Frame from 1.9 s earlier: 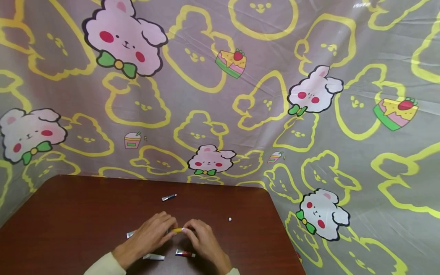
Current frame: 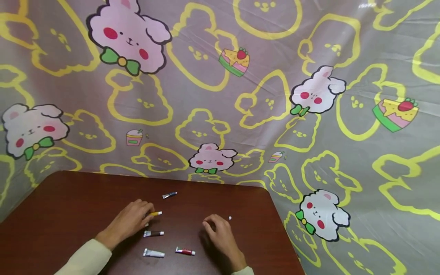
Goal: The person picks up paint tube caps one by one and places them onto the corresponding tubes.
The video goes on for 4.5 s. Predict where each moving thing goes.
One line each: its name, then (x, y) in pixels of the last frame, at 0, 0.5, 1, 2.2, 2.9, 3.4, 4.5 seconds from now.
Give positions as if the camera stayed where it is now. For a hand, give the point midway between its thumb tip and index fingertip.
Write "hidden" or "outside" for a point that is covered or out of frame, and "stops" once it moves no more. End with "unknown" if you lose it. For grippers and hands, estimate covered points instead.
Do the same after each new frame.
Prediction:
yellow paint tube: (153, 215) (147, 215) (142, 217) (141, 218) hidden hidden hidden
left hand: (152, 217) (146, 217) (142, 219) (141, 220) (148, 212) (152, 208) (160, 201)
right hand: (203, 224) (209, 222) (214, 221) (224, 221) (227, 221) stops

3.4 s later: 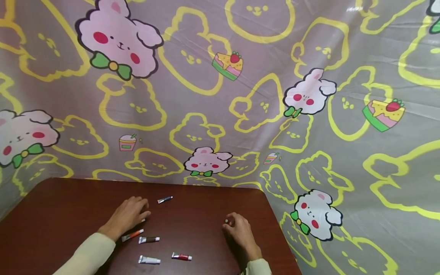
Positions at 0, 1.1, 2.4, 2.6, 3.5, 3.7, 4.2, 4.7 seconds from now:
left hand: (147, 213) (155, 206) (158, 202) (158, 203) (161, 202) stops

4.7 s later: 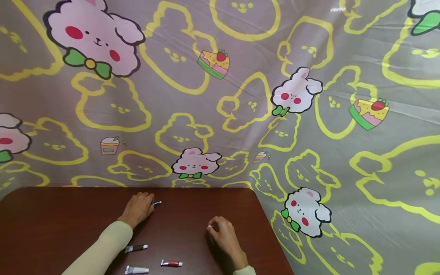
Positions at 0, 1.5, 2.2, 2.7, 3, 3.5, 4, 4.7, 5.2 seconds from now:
blue paint tube: (156, 203) (156, 220) (161, 225) (164, 229) (166, 230) (168, 232) stops
small white cap: (210, 227) (196, 227) (190, 229) (186, 231) (184, 231) (180, 232) stops
left hand: (150, 205) (152, 222) (157, 227) (160, 231) (161, 232) (164, 234) stops
right hand: (208, 228) (194, 229) (188, 232) (185, 233) (183, 234) (178, 235) stops

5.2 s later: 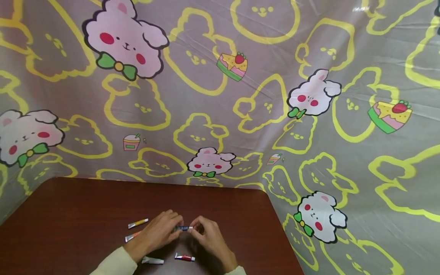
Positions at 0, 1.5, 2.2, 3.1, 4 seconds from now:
right hand: (190, 229) (191, 230) (192, 232) (199, 231) (206, 233)

